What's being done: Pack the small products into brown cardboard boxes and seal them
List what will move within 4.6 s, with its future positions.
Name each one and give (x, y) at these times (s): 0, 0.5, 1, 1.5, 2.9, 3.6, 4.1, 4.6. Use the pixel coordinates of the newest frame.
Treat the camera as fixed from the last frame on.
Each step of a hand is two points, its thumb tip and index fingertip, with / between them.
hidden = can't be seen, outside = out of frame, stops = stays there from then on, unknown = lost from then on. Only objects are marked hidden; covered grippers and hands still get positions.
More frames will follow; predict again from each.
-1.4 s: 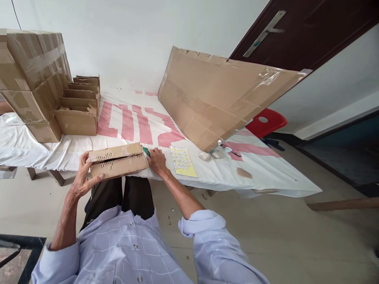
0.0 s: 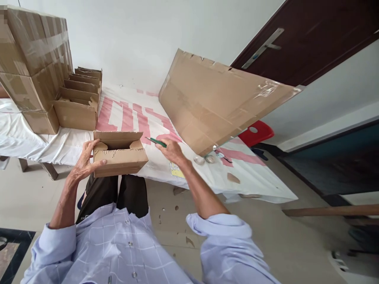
small brown cardboard box: (120, 155) (128, 153) (129, 152) (129, 150) (121, 155) (118, 151) (115, 155) (123, 160)
green utility knife: (158, 142) (153, 156) stops
left hand: (106, 160)/(101, 141) (104, 157)/(100, 139) (103, 152)/(100, 138) (104, 155)/(100, 137) (99, 169)/(98, 138) (102, 168)/(98, 141) (106, 166)/(100, 137) (106, 171)/(99, 140)
right hand: (156, 145)/(156, 145) (148, 138)/(145, 134) (134, 130)/(135, 133) (138, 124)/(141, 131) (135, 172)/(138, 173) (107, 162)/(100, 163) (122, 152)/(109, 148) (133, 155)/(133, 156)

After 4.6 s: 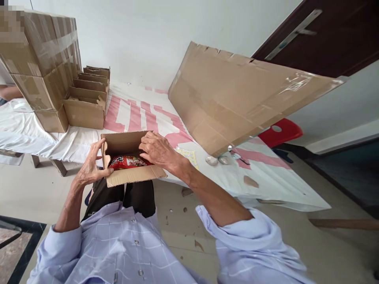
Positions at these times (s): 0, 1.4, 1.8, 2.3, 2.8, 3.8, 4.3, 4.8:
small brown cardboard box: (130, 159) (124, 148) (127, 149) stops
red snack bag: (127, 163) (128, 141) (136, 136) (129, 132) (137, 134) (134, 109) (130, 114) (138, 88)
left hand: (112, 169)/(107, 138) (111, 161)/(105, 130) (101, 136)/(99, 127) (122, 137)/(120, 123) (125, 142)/(127, 120) (131, 115)/(126, 109) (129, 120)/(121, 115) (133, 107)/(123, 99)
right hand: (140, 153)/(140, 155) (147, 126)/(139, 130) (159, 118)/(150, 119) (146, 126)/(142, 113) (146, 125)/(142, 119) (143, 112)/(137, 112) (135, 114)/(132, 116) (144, 100)/(138, 97)

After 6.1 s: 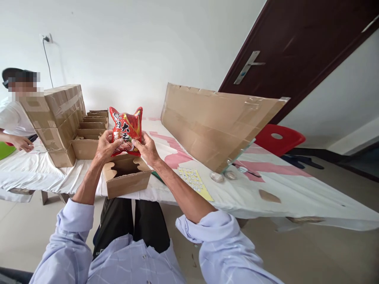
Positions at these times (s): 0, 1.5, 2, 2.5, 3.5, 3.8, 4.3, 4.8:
red snack bag: (126, 131) (117, 127) (87, 147) (95, 158) (95, 151) stops
left hand: (125, 140)/(116, 135) (114, 138)/(102, 136) (81, 154)/(77, 148) (90, 156)/(92, 152) (119, 181)/(108, 155) (119, 181)/(110, 158) (116, 164)/(113, 162) (116, 163)/(114, 162)
right hand: (130, 139)/(131, 135) (131, 144)/(134, 137) (137, 162)/(140, 161) unknown

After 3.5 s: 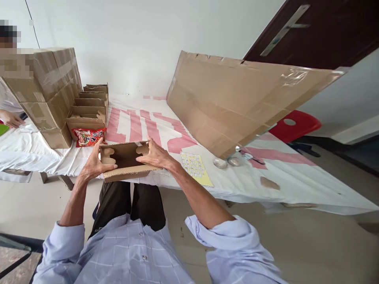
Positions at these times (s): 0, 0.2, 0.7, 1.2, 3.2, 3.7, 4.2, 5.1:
left hand: (117, 165)/(105, 137) (117, 165)/(108, 140) (114, 147)/(111, 145) (114, 146)/(112, 145) unknown
right hand: (136, 160)/(143, 136) (139, 149)/(138, 135) (141, 146)/(136, 143) (137, 142)/(135, 145) (241, 151)/(234, 152) (228, 153)/(221, 155) (228, 155)/(223, 154) (221, 158)/(216, 156)

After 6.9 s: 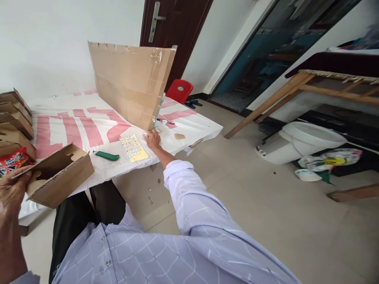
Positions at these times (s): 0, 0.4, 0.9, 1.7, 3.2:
small brown cardboard box: (60, 177) (61, 177) (61, 179) (50, 208) (43, 221)
right hand: (145, 136)/(145, 134) (145, 138)/(146, 135) (128, 136)/(128, 133) (74, 225)/(70, 232) (63, 236)/(60, 244)

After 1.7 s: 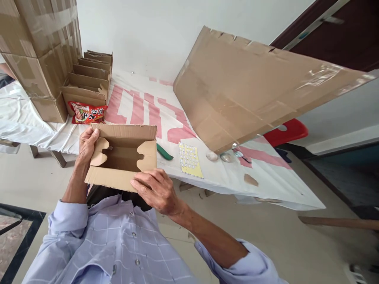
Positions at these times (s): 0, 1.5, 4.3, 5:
small brown cardboard box: (123, 156) (114, 162) (127, 159) (128, 165)
small white sticker: hidden (103, 152) hidden (122, 147)
left hand: (100, 129)/(101, 130) (81, 143)/(85, 138) (105, 137)/(107, 139) (119, 142)/(118, 141)
right hand: (137, 181)/(131, 184) (128, 183)/(121, 187) (109, 157)/(112, 160) (122, 148)/(124, 147)

